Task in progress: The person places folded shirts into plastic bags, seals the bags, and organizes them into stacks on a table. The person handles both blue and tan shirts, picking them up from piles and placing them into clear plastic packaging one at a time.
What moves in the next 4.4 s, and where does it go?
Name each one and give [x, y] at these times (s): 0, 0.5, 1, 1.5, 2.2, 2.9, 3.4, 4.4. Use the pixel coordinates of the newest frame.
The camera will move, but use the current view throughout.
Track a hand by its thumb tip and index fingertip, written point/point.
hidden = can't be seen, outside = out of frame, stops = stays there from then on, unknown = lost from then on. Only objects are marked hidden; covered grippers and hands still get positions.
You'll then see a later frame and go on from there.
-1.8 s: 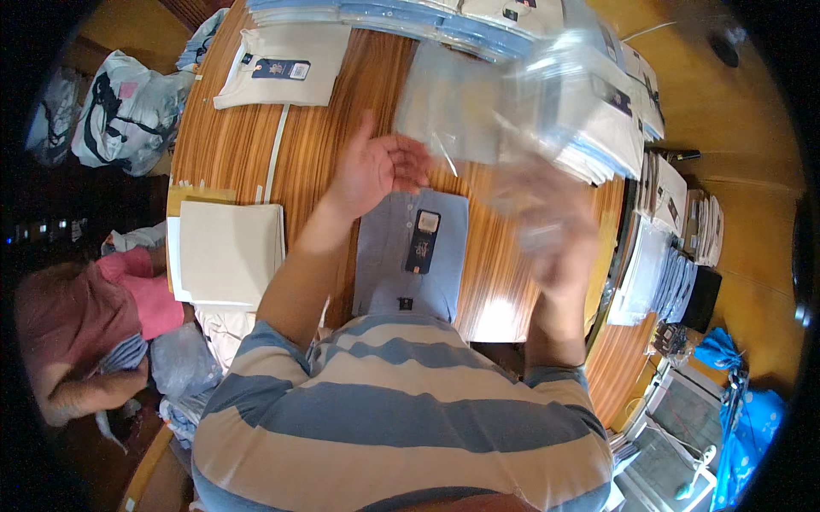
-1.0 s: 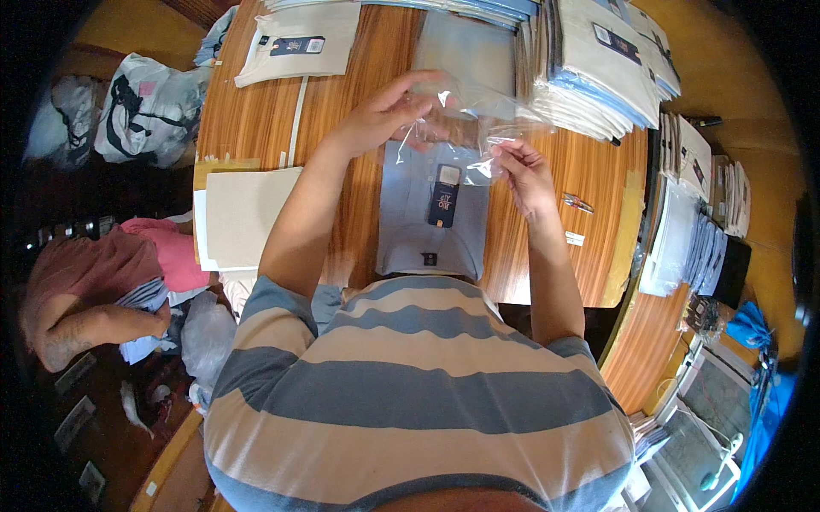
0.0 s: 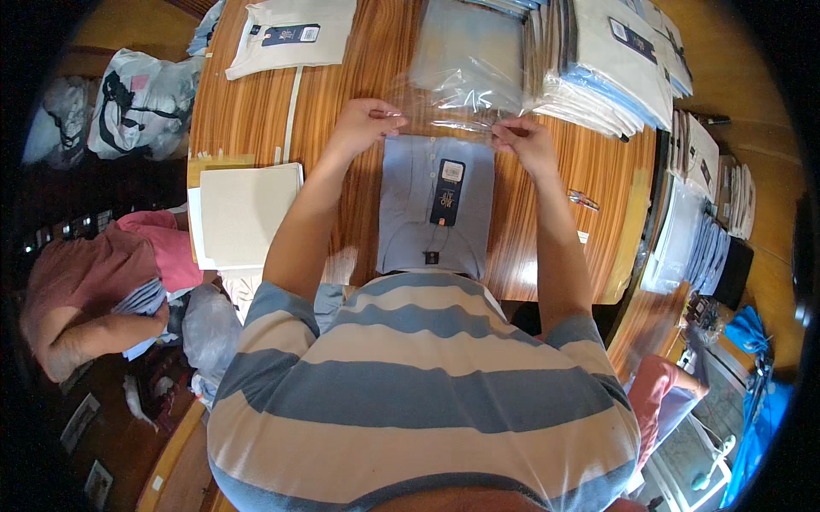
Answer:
clear plastic bag: [455, 92] [455, 108] [456, 102] [460, 90] [460, 94] [448, 92] [450, 99] [435, 139]
left hand: [403, 121]/[398, 115] [400, 135]/[391, 133] [401, 127]/[399, 124] [406, 112]/[406, 107] [404, 112]/[404, 108] [393, 124]/[389, 119] [397, 134]/[396, 134] [384, 196]/[382, 191]
right hand: [496, 128]/[496, 125] [490, 147]/[493, 141] [500, 138]/[501, 137] [510, 122]/[506, 121] [506, 130]/[506, 137] [496, 144]/[497, 146] [499, 156]/[500, 155] [488, 203]/[497, 201]

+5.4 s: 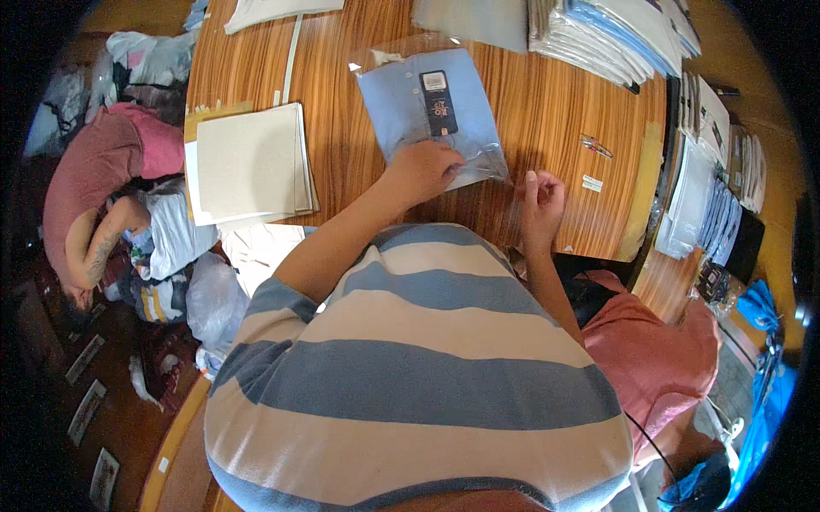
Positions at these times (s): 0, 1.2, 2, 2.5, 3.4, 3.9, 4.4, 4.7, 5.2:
clear plastic bag: [425, 109] [438, 168] [410, 130] [415, 112] [418, 105] [418, 110] [421, 115] stops
folded blue shirt: [428, 115] [438, 166] [404, 125] [408, 105] [410, 98] [411, 105] [416, 112] stops
left hand: [464, 175]/[458, 163] [418, 241]/[432, 232] [464, 157]/[471, 122] [466, 158]/[490, 131] [491, 149]/[504, 127] [494, 148]/[515, 131] stops
right hand: [525, 177]/[521, 180] [503, 263]/[522, 248] [478, 209]/[484, 189] [463, 202]/[460, 190] [514, 153]/[515, 145] [528, 170]/[522, 161] [520, 177]/[512, 165] [501, 172]/[493, 164] [519, 198]/[503, 189]

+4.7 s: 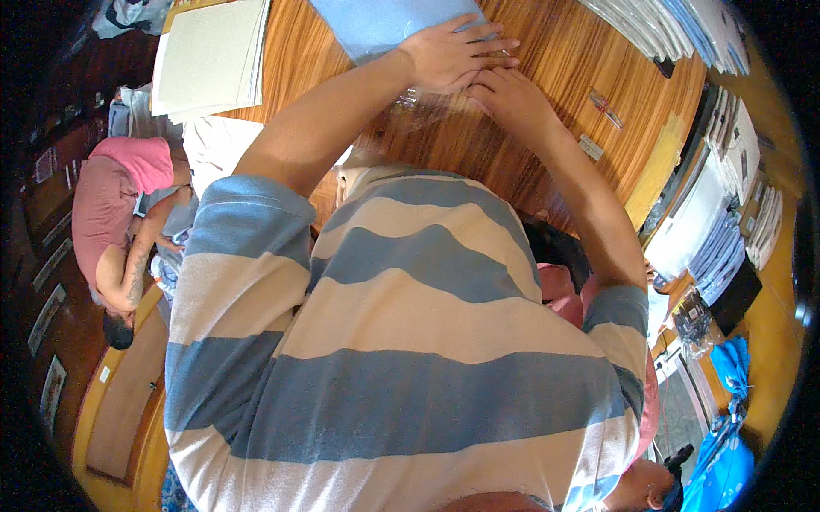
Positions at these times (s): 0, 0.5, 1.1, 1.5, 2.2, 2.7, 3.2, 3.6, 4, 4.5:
clear plastic bag: [397, 20] [397, 19] [400, 22] [402, 24] [408, 27] [409, 40] [399, 17] outside stops
folded blue shirt: [395, 18] [394, 17] [397, 20] [400, 22] [408, 25] [409, 33] [399, 17] outside stops
left hand: [480, 73]/[513, 58] [481, 75]/[514, 61] [481, 73]/[514, 60] [482, 77]/[515, 62] [458, 94]/[497, 74] [355, 153]/[371, 123] [338, 56]/[347, 53] outside/[346, 4] [342, 11]/[354, 9] [354, 10]/[357, 20]
right hand: [482, 101]/[473, 90] [494, 134]/[476, 115] [467, 138]/[455, 126] [430, 129]/[424, 117] [448, 149]/[434, 123] [467, 143]/[471, 128] [487, 49]/[484, 47] [477, 19]/[472, 24] [483, 14]/[481, 22] [484, 5]/[485, 18]

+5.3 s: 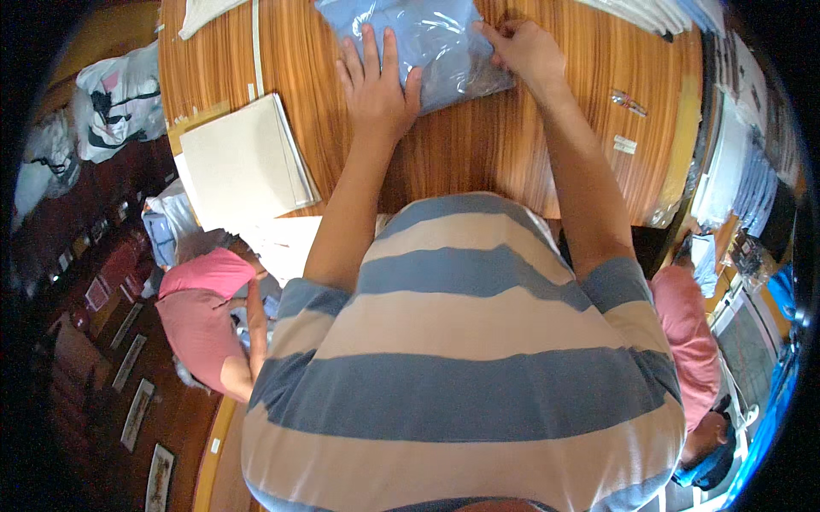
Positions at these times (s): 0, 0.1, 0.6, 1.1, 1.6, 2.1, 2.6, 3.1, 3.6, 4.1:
clear plastic bag: [416, 45] [424, 41] [430, 92] [437, 78] [442, 70] [429, 65] [467, 78] [383, 58] [398, 72] [411, 120]
folded blue shirt: [416, 45] [424, 41] [430, 92] [437, 78] [442, 70] [429, 65] [467, 78] [383, 58] [398, 72] [411, 120]
left hand: [418, 67]/[392, 30] [421, 70]/[393, 32] [384, 87]/[375, 43] [451, 86]/[451, 34] [455, 84]/[441, 41] [452, 75]/[434, 31] [435, 63]/[396, 40] [348, 83]/[330, 66] [399, 71]/[398, 59] [402, 143]/[362, 104]
right hand: [490, 34]/[504, 43] [495, 10]/[507, 4] [451, 143]/[446, 102] [440, 81]/[463, 28] [429, 85]/[447, 29] [417, 71]/[431, 18] [402, 98]/[385, 65] [366, 93]/[344, 61] [383, 113]/[358, 87] [438, 115]/[423, 68]

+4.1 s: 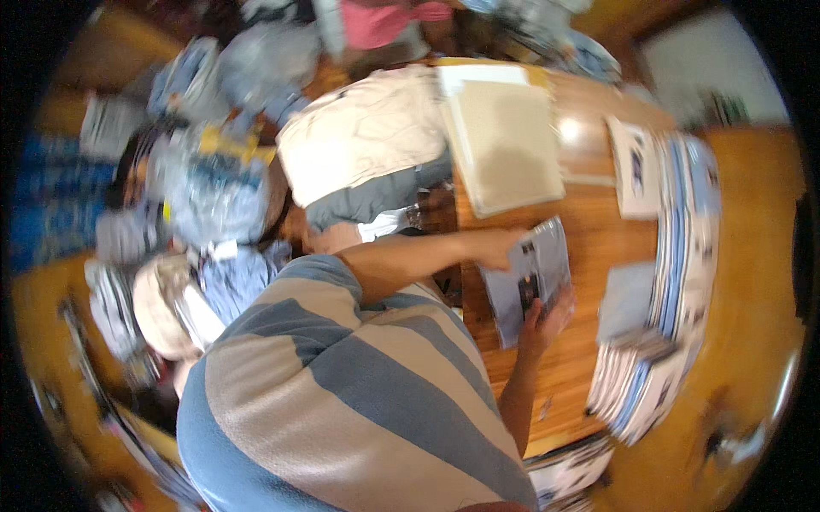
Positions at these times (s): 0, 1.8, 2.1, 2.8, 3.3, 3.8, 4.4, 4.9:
clear plastic bag: [527, 279] [536, 293] [531, 294] [547, 292] [548, 294] [541, 307] [673, 394] [661, 381]
folded blue shirt: [527, 279] [536, 293] [531, 294] [547, 292] [548, 294] [541, 307] [673, 394] [661, 381]
left hand: [512, 275]/[533, 242] [527, 281]/[558, 249] [505, 290]/[549, 260] [522, 291]/[546, 272] [522, 297]/[548, 275] [547, 259]/[552, 246] [682, 363]/[682, 348] [673, 339]/[671, 326]
right hand: [535, 298]/[563, 284] outside [589, 511]/outside [479, 332]/[508, 322] [474, 330]/[506, 323] [518, 348]/[512, 351] [663, 428]/[663, 432] [647, 424]/[648, 419]

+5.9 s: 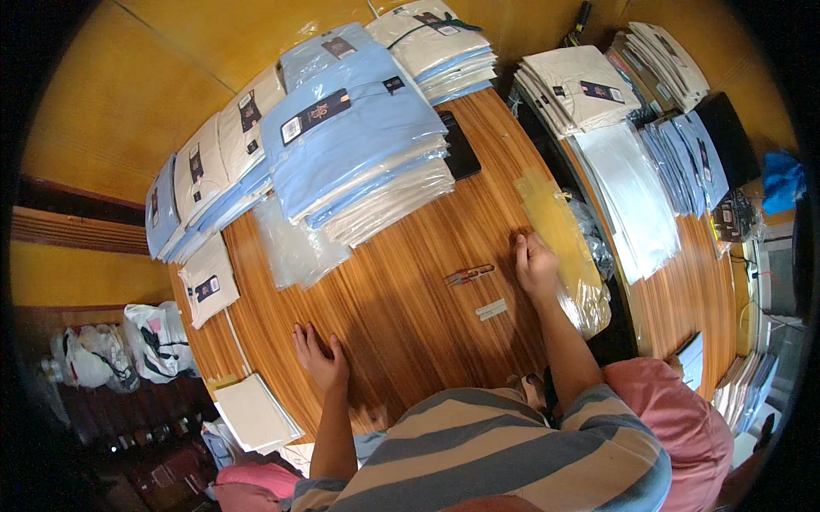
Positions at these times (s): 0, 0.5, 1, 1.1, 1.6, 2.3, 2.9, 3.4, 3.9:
folded tan shirt: [208, 280] [208, 280] [208, 280] [208, 280] [208, 280] [208, 280] [206, 291] [275, 329] [353, 379]
right hand: [522, 238]/[526, 249] [519, 238]/[525, 249] [518, 238]/[523, 246] [517, 237]/[523, 246] [516, 235]/[521, 243] [309, 282]/[312, 279] [234, 265]/[245, 261] [346, 306]/[350, 296] [420, 349]/[425, 335]

